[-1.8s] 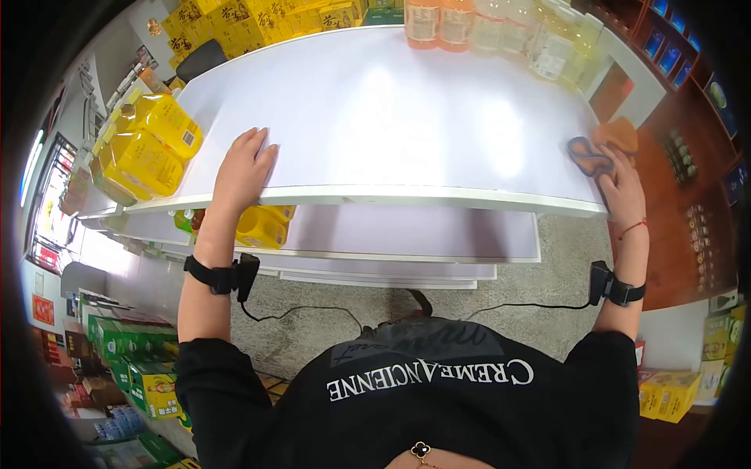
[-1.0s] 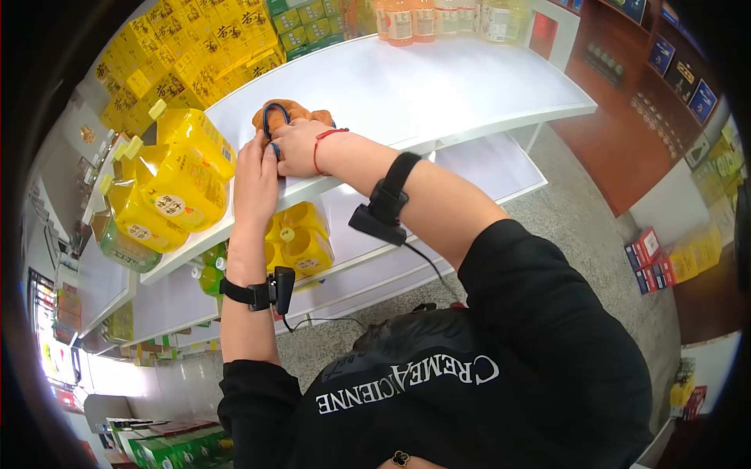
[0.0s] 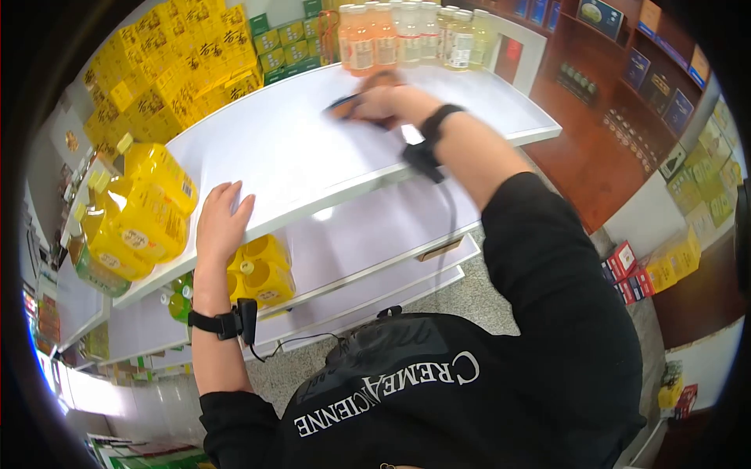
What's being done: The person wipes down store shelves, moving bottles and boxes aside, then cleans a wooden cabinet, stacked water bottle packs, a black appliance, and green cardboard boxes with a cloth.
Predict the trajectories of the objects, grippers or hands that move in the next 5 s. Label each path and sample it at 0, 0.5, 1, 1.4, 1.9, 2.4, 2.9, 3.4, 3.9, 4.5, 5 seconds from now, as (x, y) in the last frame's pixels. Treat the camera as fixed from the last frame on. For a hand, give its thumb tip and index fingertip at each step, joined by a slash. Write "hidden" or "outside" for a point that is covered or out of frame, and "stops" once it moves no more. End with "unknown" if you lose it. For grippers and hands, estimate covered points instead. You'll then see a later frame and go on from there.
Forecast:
orange cloth with dark blue trim: (368, 98) (442, 89) (471, 106) (283, 170) (537, 166) (481, 194) (364, 229) (480, 191) (385, 221) (484, 197) (328, 253)
left hand: (249, 201)/(237, 186) (248, 201)/(237, 185) (250, 198)/(239, 185) (246, 199)/(240, 183) (250, 200)/(239, 185) (245, 198)/(242, 188) (234, 198)/(235, 191) (320, 281)/(317, 271) (338, 281)/(321, 280) stops
right hand: (342, 117)/(362, 120) (436, 105)/(436, 104) (462, 116)/(470, 115) (273, 215)/(273, 196) (537, 170)/(539, 164) (475, 199)/(480, 189) (364, 252)/(354, 253) (478, 205)/(477, 191) (378, 224)/(369, 223) (472, 193)/(476, 185) (331, 250)/(329, 242)

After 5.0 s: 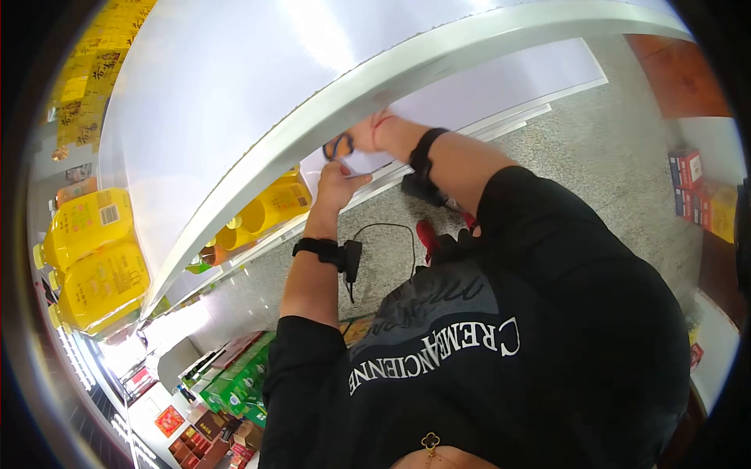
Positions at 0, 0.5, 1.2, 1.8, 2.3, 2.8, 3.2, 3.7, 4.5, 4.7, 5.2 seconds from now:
orange cloth with dark blue trim: (345, 143) (476, 79) (392, 122) (559, 57) (322, 173) (414, 123) (338, 174) (377, 174) (196, 286) (192, 264) (179, 282)
left hand: (369, 180)/(345, 174) (369, 180)/(346, 175) (368, 184)/(351, 183) (341, 240)/(327, 229) (300, 304)/(292, 293) (287, 355)/(282, 347) (265, 353)/(262, 346) (226, 336)/(225, 329) (198, 326)/(196, 319) (194, 320)/(191, 312) (190, 311)/(186, 302)
right hand: (348, 138)/(343, 124) (482, 99)/(466, 87) (405, 160)/(389, 149) (535, 63)/(539, 47) (328, 206)/(324, 190) (400, 139)/(403, 119) (344, 196)/(338, 174) (358, 181)/(366, 162) (195, 289)/(192, 277) (196, 270)/(189, 257) (178, 292)/(175, 285)

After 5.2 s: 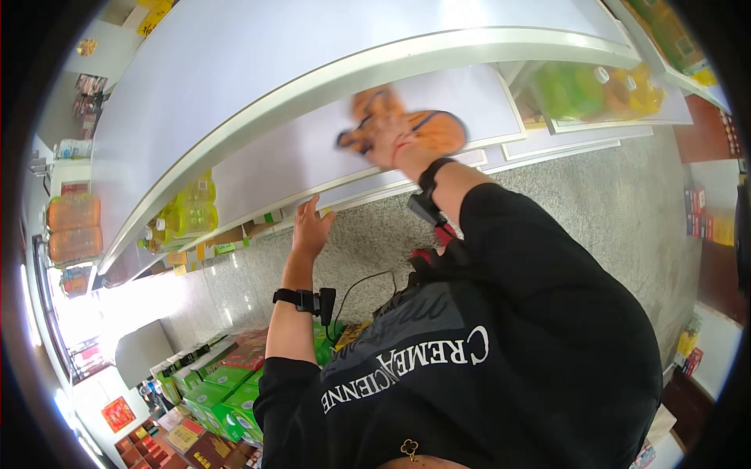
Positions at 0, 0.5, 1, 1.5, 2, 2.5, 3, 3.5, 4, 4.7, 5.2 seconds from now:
orange cloth with dark blue trim: (393, 123) (501, 123) (317, 191) (497, 135) (237, 195) (428, 121) (228, 209) (423, 132) (238, 183) (235, 190) (266, 169)
left hand: (330, 215)/(316, 198) (305, 196)/(291, 178) (300, 203)/(292, 187) (251, 219)/(243, 206) unknown
right hand: (364, 146)/(352, 134) (477, 112)/(484, 95) (315, 186)/(303, 189) (474, 118)/(486, 102) (234, 206)/(234, 197) (415, 129)/(423, 108) (233, 212)/(227, 196) (394, 117)/(397, 103) (238, 205)/(237, 187) (234, 206)/(236, 191) (264, 185)/(266, 165)

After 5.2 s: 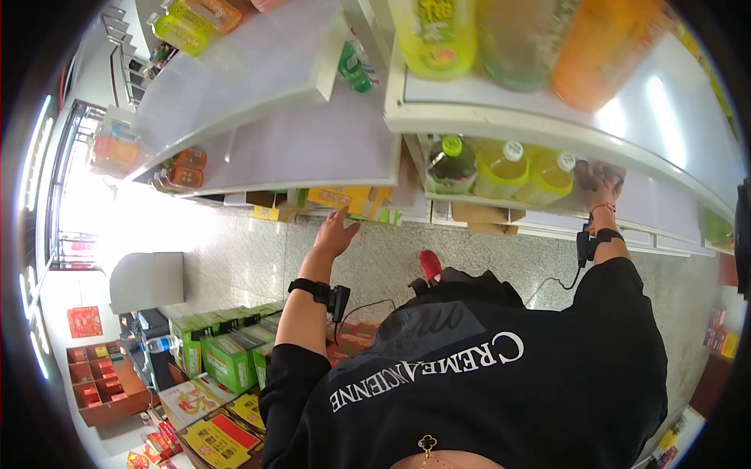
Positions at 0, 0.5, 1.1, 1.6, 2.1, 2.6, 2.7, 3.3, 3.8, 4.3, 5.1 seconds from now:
orange cloth with dark blue trim: (600, 178) (591, 206) (567, 219) (326, 167) (325, 142) (357, 147) (387, 150) (285, 174) (336, 153) (226, 170) (226, 165)
left hand: (358, 225)/(345, 205) (336, 194)/(326, 172) (321, 202)/(321, 180) (259, 190)/(255, 172) (253, 198)/(253, 178) (251, 198)/(253, 179) (250, 199)/(253, 180) (244, 194)/(249, 178) (213, 190)/(213, 176) (209, 196)/(213, 182) (208, 196)/(212, 182)
right hand: (590, 190)/(594, 174) (581, 187)/(589, 175) (544, 225)/(555, 215) (329, 174)/(335, 155) (307, 159)/(315, 145) (349, 142)/(351, 132) (370, 138)/(378, 126) (284, 176)/(276, 167) (323, 146)/(336, 135) (220, 188)/(220, 181) (220, 170)/(224, 161)

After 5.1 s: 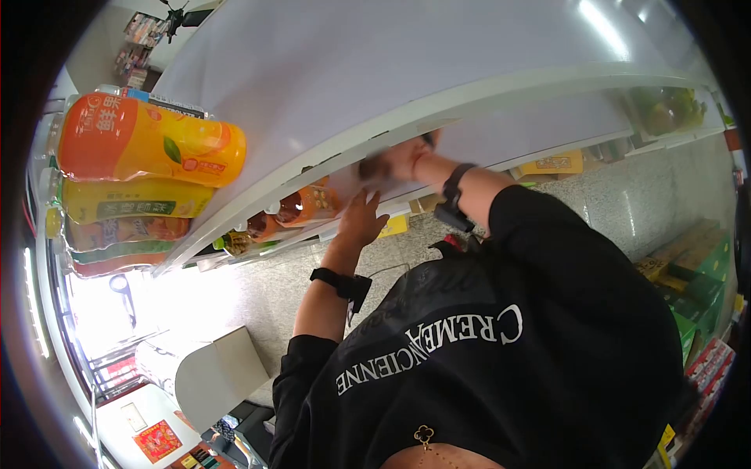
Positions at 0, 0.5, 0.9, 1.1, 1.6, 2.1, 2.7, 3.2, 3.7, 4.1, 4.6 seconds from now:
orange cloth with dark blue trim: (394, 157) (541, 123) (473, 129) (381, 165) (578, 112) (395, 156) (587, 108) (415, 163) (601, 110) (519, 130) (580, 131)
right hand: (389, 168)/(383, 154) (530, 131)/(522, 112) (434, 124)/(434, 117) (383, 195)/(373, 185) (566, 123)/(563, 107) (402, 195)/(390, 183) (578, 117)/(577, 106) (425, 198)/(411, 189) (594, 132)/(591, 114) (502, 149)/(497, 145) (570, 157)/(567, 139)

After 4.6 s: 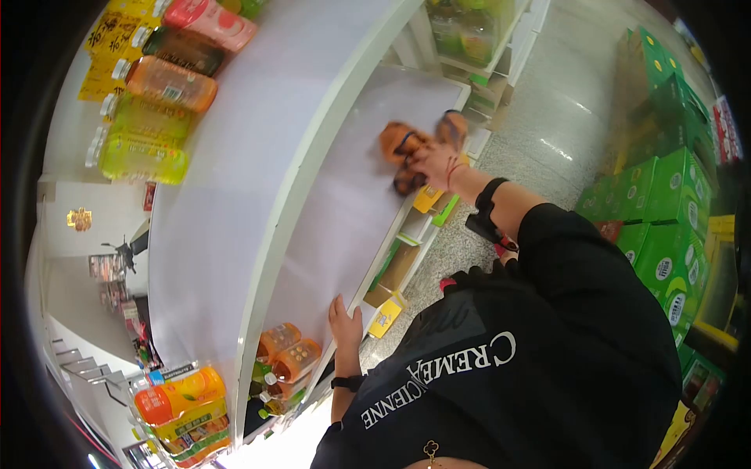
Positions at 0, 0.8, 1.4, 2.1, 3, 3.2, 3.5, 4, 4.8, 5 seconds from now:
orange cloth with dark blue trim: (418, 150) (578, 113) (610, 49) outside outside outside outside outside outside outside
left hand: (356, 309)/(339, 296) (506, 138)/(489, 116) (610, 47)/(611, 48) outside outside outside outside outside outside outside
right hand: (429, 179)/(414, 168) (582, 117)/(579, 103) (608, 57)/(606, 37) (648, 106)/(647, 108) (652, 70)/(650, 72) (654, 72)/(651, 74) (659, 96)/(657, 98) (627, 18)/(625, 20) (628, 8)/(627, 11) (630, 5)/(629, 7)

